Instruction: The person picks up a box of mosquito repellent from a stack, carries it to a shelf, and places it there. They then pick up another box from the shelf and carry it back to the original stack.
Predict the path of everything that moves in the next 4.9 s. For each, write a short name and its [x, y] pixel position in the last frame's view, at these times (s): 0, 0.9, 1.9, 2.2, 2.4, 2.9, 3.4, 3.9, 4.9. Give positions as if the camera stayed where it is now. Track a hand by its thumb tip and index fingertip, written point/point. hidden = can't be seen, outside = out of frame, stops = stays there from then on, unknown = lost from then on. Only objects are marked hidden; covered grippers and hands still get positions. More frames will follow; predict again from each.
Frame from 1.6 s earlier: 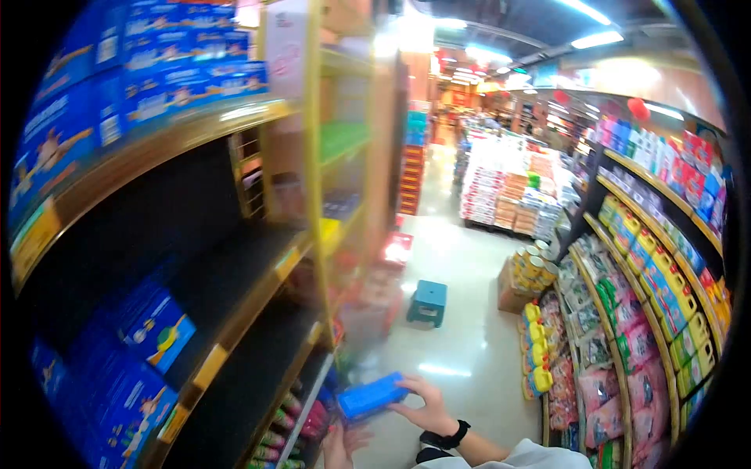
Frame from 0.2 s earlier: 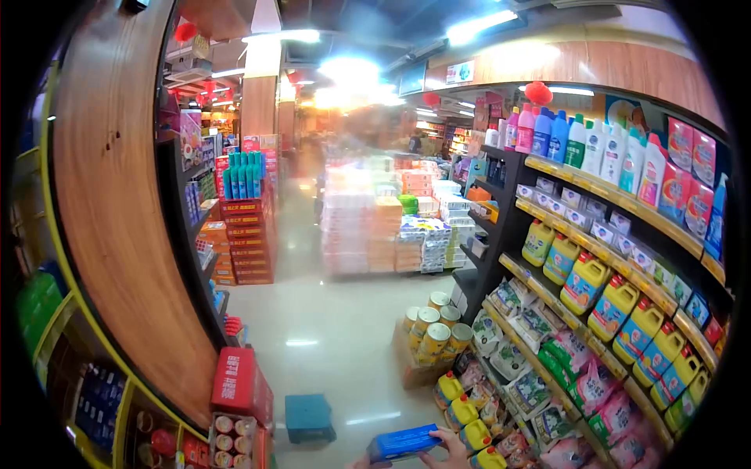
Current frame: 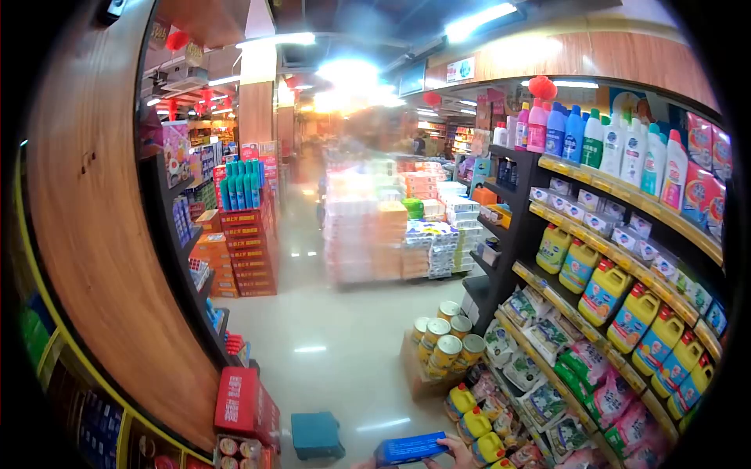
blue mosquito repellent box: [412, 449] [382, 280] [328, 215] [317, 205] [308, 202] [294, 188] [292, 178] [286, 171] [262, 152]
left hand: [373, 459]/[392, 462] [362, 290]/[370, 298] [319, 225]/[323, 231] [311, 212]/[313, 217] [304, 209]/[304, 213] [287, 193]/[291, 198] [287, 182]/[289, 185] [283, 177]/[284, 179] [267, 161]/[265, 163]
right hand: [431, 457]/[438, 440] [391, 287]/[394, 276] [335, 215]/[335, 210] [324, 207]/[323, 202] [314, 205]/[313, 201] [300, 191]/[300, 187] [297, 181]/[297, 177] [291, 172]/[292, 169] [263, 148]/[261, 145]

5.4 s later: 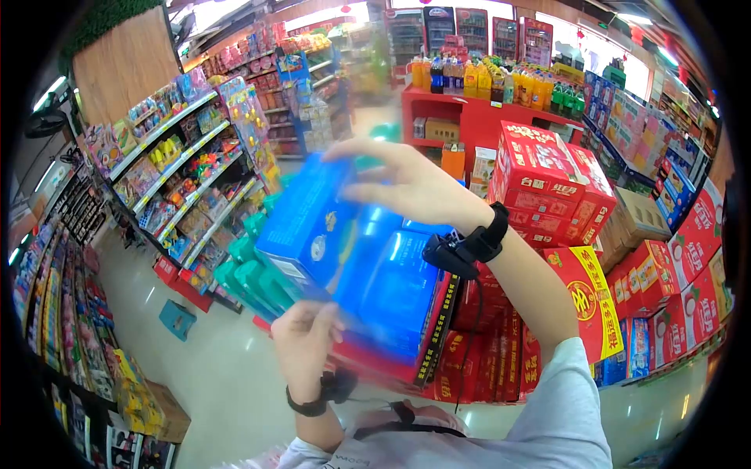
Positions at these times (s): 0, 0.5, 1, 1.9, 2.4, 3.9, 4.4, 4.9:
blue mosquito repellent box: [311, 226] [314, 224] [329, 222] [329, 222] [329, 222] hidden hidden hidden
left hand: [330, 305]/[332, 314] [333, 307]/[330, 316] [364, 382]/[365, 372] [321, 413]/[323, 413] [217, 356]/[220, 359] [95, 278]/[97, 279] [94, 305]/[96, 306] [84, 291]/[85, 294]
right hand: [347, 196]/[329, 160] [357, 197]/[339, 158] [538, 245]/[554, 216] [345, 452]/[358, 450] [224, 386]/[230, 384] [102, 303]/[105, 307] [91, 291]/[93, 294] [77, 284]/[78, 285]

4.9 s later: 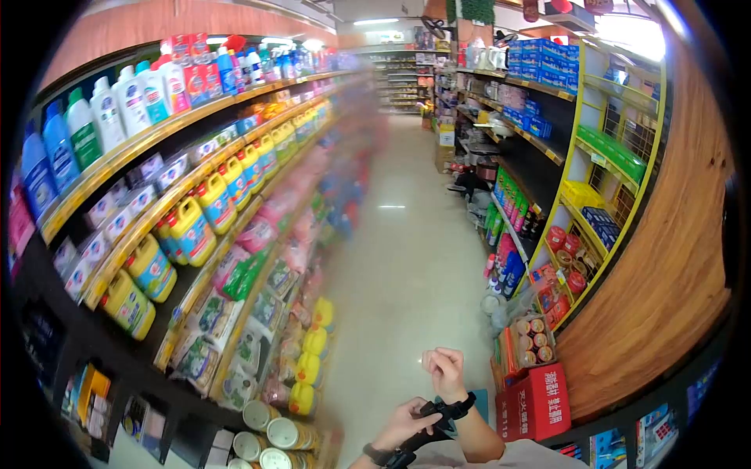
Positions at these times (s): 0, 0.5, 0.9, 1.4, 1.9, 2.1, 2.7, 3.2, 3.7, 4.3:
blue mosquito repellent box: [543, 129] [543, 129] [543, 129] [543, 129] [543, 129] [543, 129] [543, 129] [539, 130] [522, 128] [481, 167]
left hand: [440, 414]/[434, 413] [431, 285]/[427, 285] [456, 251]/[459, 250] [460, 196]/[464, 200] [461, 175]/[463, 177] [466, 161]/[468, 166] [500, 142]/[500, 146] [506, 138]/[506, 140] [510, 131]/[514, 136] [484, 151]/[482, 158]
right hand: [432, 356]/[435, 371] [424, 233]/[428, 244] [456, 211]/[460, 219] [467, 168]/[468, 171] [498, 166]/[499, 167] [502, 146]/[504, 146] [524, 118]/[529, 114] [530, 120]/[534, 117] [512, 118]/[516, 113] [471, 154]/[472, 152]

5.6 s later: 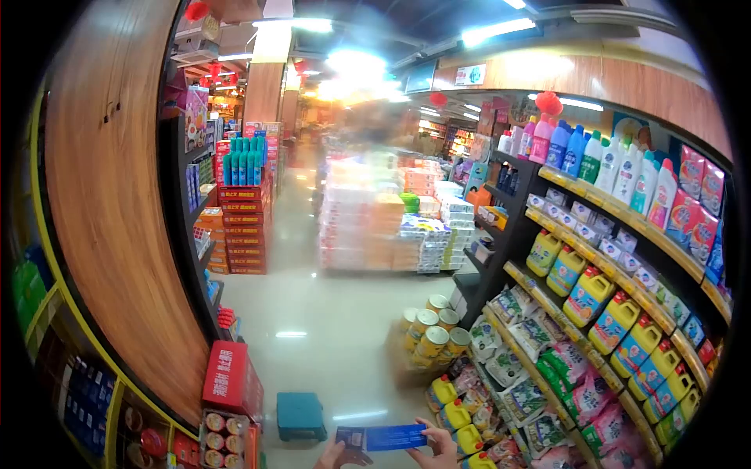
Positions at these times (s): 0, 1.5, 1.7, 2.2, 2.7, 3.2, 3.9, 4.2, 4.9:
blue mosquito repellent box: [381, 439] [377, 247] [362, 242] [352, 229] [340, 211] [315, 189] [300, 176] [299, 173] [290, 162]
left hand: [340, 444]/[357, 440] [358, 244]/[366, 255] [345, 241]/[352, 250] [339, 228]/[343, 235] [329, 213]/[331, 218] [305, 194]/[308, 196] [291, 181]/[293, 185] [293, 177]/[293, 180] [284, 169]/[283, 169]
right hand: [411, 448]/[419, 432] [391, 248]/[394, 241] [375, 243]/[378, 237] [362, 225]/[363, 222] [349, 205]/[349, 204] [322, 184]/[323, 181] [306, 172]/[307, 169] [305, 170]/[307, 167] [295, 159]/[296, 157]

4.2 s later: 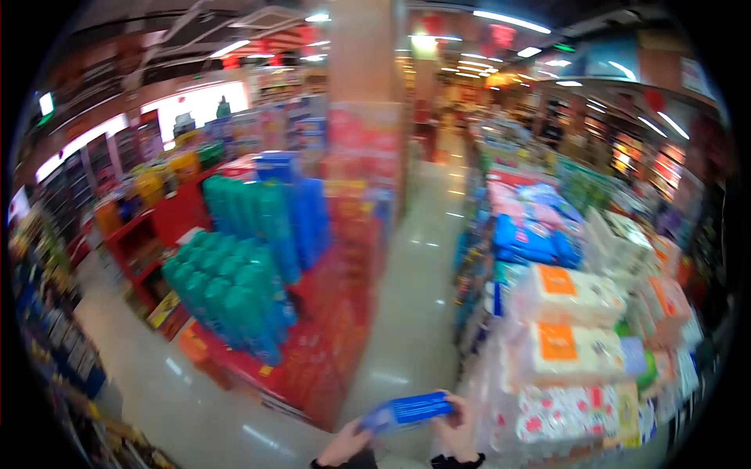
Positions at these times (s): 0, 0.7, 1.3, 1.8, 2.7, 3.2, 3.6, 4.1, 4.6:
blue mosquito repellent box: [407, 412] [390, 282] [412, 215] [373, 188] [302, 152] [295, 158] stops
left hand: [374, 429]/[377, 423] [370, 306]/[369, 299] [396, 229]/[396, 229] [364, 211]/[368, 212] [322, 177]/[327, 183] [315, 182]/[327, 188] [315, 184]/[328, 191] [324, 196]/[337, 202] [338, 296]/[334, 296]
right hand: [430, 422]/[446, 401] [413, 285]/[420, 269] [428, 224]/[431, 215] [384, 186]/[385, 178] [294, 146]/[284, 136] [287, 152]/[276, 144] [286, 152]/[276, 143] [299, 148]/[290, 142] [370, 263]/[367, 268]

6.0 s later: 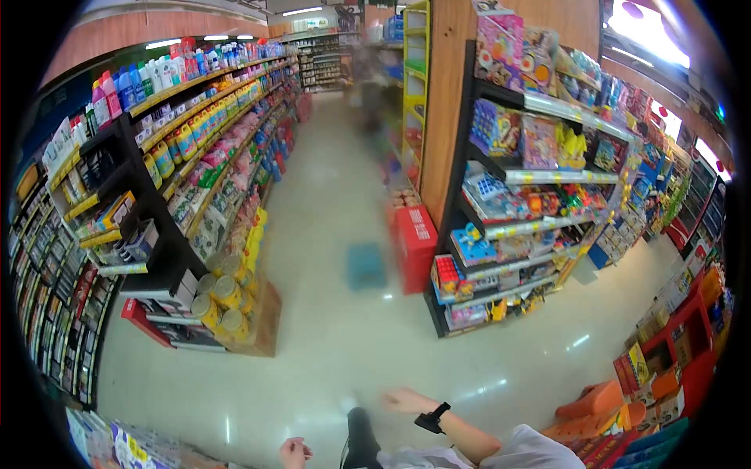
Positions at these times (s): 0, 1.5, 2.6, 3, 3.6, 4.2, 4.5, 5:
left hand: [296, 440]/[300, 438] [250, 229]/[252, 232] [294, 156]/[295, 159] [309, 145]/[310, 148] [342, 103]/[343, 106] [379, 84]/[380, 85] stops
right hand: [385, 406]/[382, 401] [310, 197]/[313, 201] [342, 172]/[342, 176] [346, 147]/[347, 151] [361, 106]/[364, 108] [383, 69]/[386, 67] [393, 66]/[398, 61] [390, 64]/[392, 61]

